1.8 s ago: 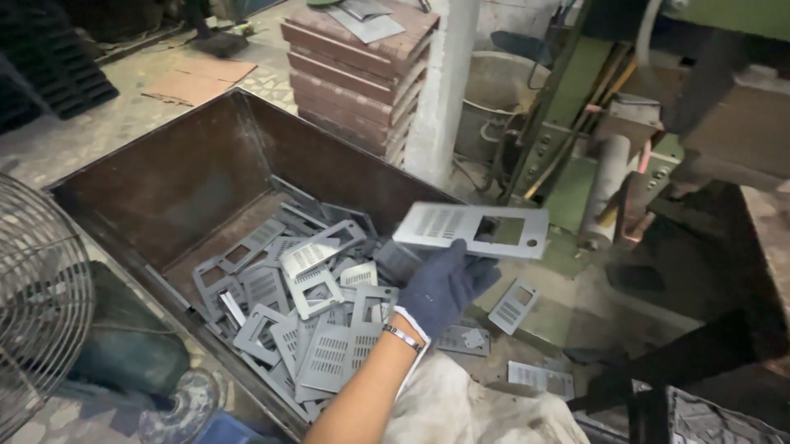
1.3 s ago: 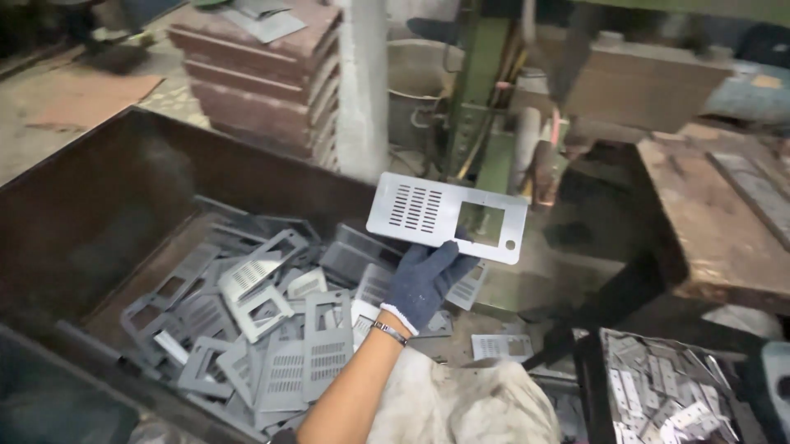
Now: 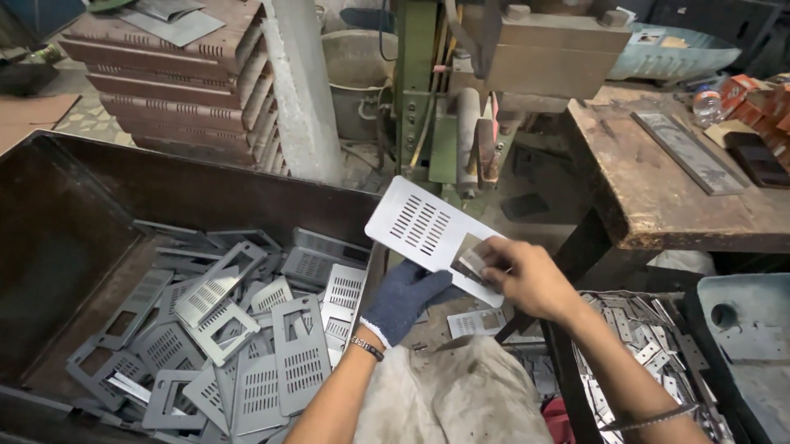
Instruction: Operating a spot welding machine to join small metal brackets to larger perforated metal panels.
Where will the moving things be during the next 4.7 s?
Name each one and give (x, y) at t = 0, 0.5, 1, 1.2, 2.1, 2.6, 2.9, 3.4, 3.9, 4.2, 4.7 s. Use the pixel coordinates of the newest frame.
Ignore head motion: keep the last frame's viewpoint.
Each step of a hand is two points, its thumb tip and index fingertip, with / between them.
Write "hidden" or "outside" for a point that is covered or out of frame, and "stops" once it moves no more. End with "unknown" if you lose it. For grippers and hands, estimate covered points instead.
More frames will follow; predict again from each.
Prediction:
gray vented metal panel with square window: (442, 239) (438, 236) (427, 232) (426, 232) (423, 224) (431, 200) (459, 146) (477, 128) (476, 133) (483, 133) (485, 142)
small metal hinge bracket: (473, 260) (461, 262) (453, 256) (455, 255) (451, 249) (460, 225) (486, 172) (501, 148) (503, 146) (504, 144) (512, 152)
left hand: (443, 275)/(449, 259) (435, 271)/(443, 255) (421, 263)/(424, 247) (421, 264)/(425, 248) (421, 259)/(417, 236) (428, 233)/(425, 211) (448, 175)/(449, 159) (472, 147)/(469, 137) (462, 143)/(462, 145) (443, 136)/(445, 136) (451, 135)/(451, 132)
right hand: (488, 273)/(484, 255) (485, 263)/(490, 246) (486, 276)/(481, 271) (487, 276)/(485, 270) (486, 271)/(481, 266) (502, 248)/(498, 243) (531, 191)/(528, 192) (543, 158)/(543, 158) (541, 157)/(542, 162) (544, 157)/(550, 164) (550, 162)/(553, 169)

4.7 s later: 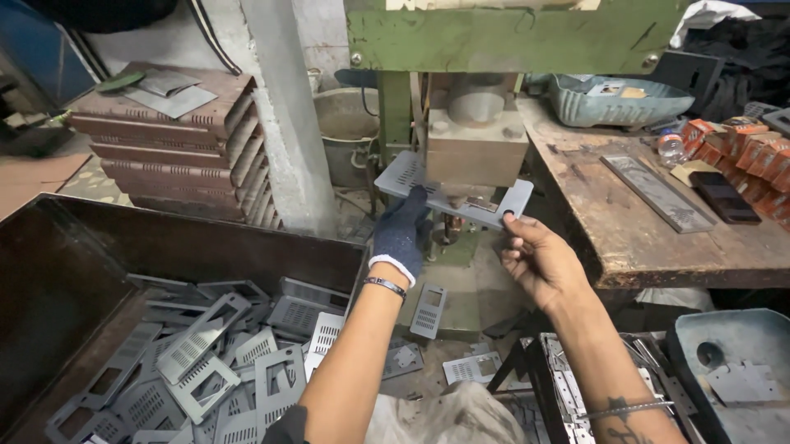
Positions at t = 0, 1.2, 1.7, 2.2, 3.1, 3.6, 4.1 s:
gray vented metal panel with square window: (451, 199) (426, 179) (425, 177) (422, 185) hidden hidden (472, 369)
small metal hinge bracket: (476, 207) (446, 194) (446, 190) hidden hidden hidden (446, 398)
small flat metal cover plate with holes: hidden hidden hidden hidden (768, 382) (781, 382) (715, 321)
left hand: (419, 192)/(420, 189) (393, 183)/(397, 181) stops
right hand: (511, 216)/(515, 223) (484, 207)/(482, 211) (483, 206)/(481, 210) (486, 208)/(480, 212) (761, 386)/outside (732, 401)/(776, 381) (731, 328)/(750, 328)

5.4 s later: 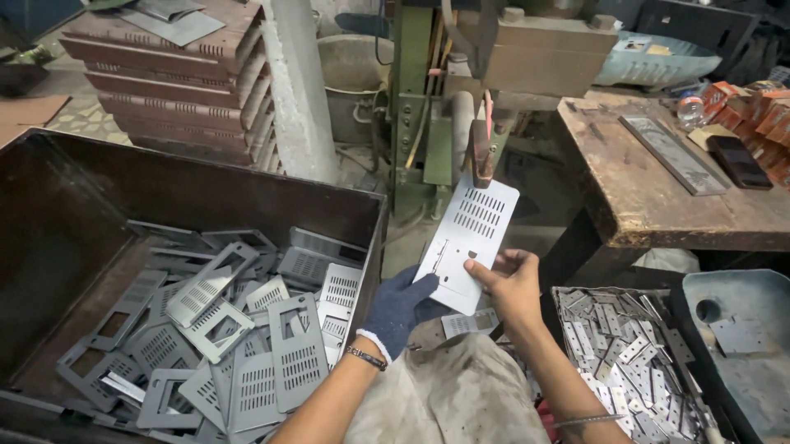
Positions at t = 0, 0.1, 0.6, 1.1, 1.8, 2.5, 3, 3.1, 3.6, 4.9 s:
gray vented metal panel with square window: (468, 242) (466, 243) (469, 245) (469, 245) (469, 244) (466, 242) (487, 250) (502, 249) (537, 223) (496, 140)
small metal hinge bracket: (439, 257) (438, 257) (439, 257) (439, 257) (439, 254) (436, 251) (455, 256) (469, 256) (496, 237) (470, 147)
small flat metal cover plate with holes: (460, 265) (459, 270) (460, 269) (460, 269) (461, 267) (457, 264) (477, 272) (491, 271) (519, 254) (497, 155)
left hand: (434, 277)/(442, 268) (431, 277)/(441, 269) (431, 277)/(440, 269) (430, 275)/(439, 269) (430, 273)/(438, 268) (427, 271)/(433, 267) (447, 273)/(453, 267) (459, 273)/(464, 266) (483, 256)/(488, 249) (475, 156)/(479, 155)
right hand: (470, 263)/(501, 252) (473, 263)/(493, 252) (485, 261)/(487, 254) (486, 260)/(493, 255) (487, 260)/(490, 255) (483, 256)/(487, 253) (504, 268)/(511, 266) (518, 267)/(523, 263) (553, 249)/(560, 239) (521, 142)/(523, 146)

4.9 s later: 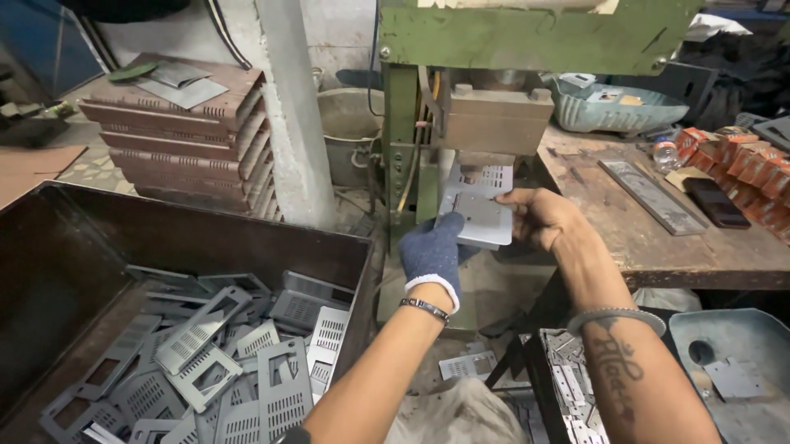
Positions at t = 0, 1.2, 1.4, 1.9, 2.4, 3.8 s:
right hand: (502, 197)/(505, 200) (511, 191)/(505, 190) (507, 197)/(504, 195) (509, 191)/(505, 191) (507, 191)/(505, 190) (510, 185)/(516, 185)

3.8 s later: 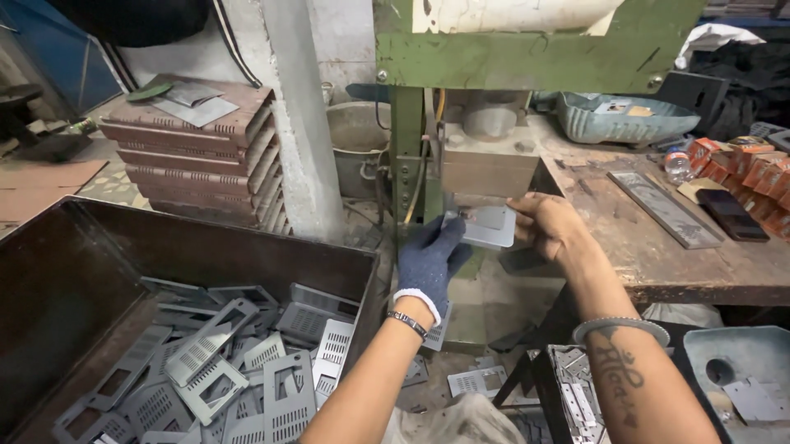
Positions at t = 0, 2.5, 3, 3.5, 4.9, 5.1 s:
gray vented metal panel with square window: hidden (260, 337) (252, 331) (287, 313) (465, 305) (468, 291)
left hand: (457, 225)/(456, 217) (211, 318)/(237, 316) (212, 318)/(231, 301) (250, 299)/(296, 282) (493, 338)/(463, 267) (488, 320)/(460, 257)

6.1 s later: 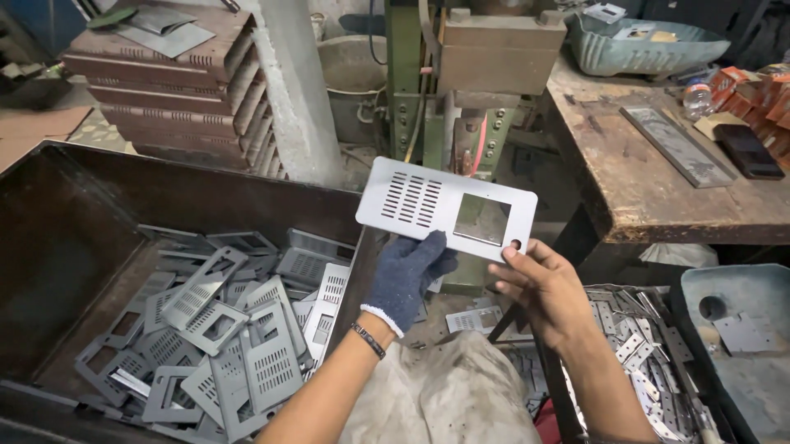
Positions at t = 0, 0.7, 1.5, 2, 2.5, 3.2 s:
gray vented metal panel with square window: (447, 208) (446, 201) (446, 193) (442, 184) (439, 123) (435, 134)
small metal hinge bracket: (478, 239) (478, 229) (484, 218) (481, 208) (476, 135) (470, 145)
left hand: (438, 238)/(444, 230) (437, 230)/(444, 223) (443, 224)/(449, 216) (440, 214)/(446, 207) (437, 135)/(441, 135) (435, 143)/(433, 146)
right hand: (513, 251)/(512, 249) (515, 244)/(513, 240) (521, 228)/(521, 226) (519, 219)/(517, 218) (516, 143)/(511, 144) (509, 147)/(504, 149)

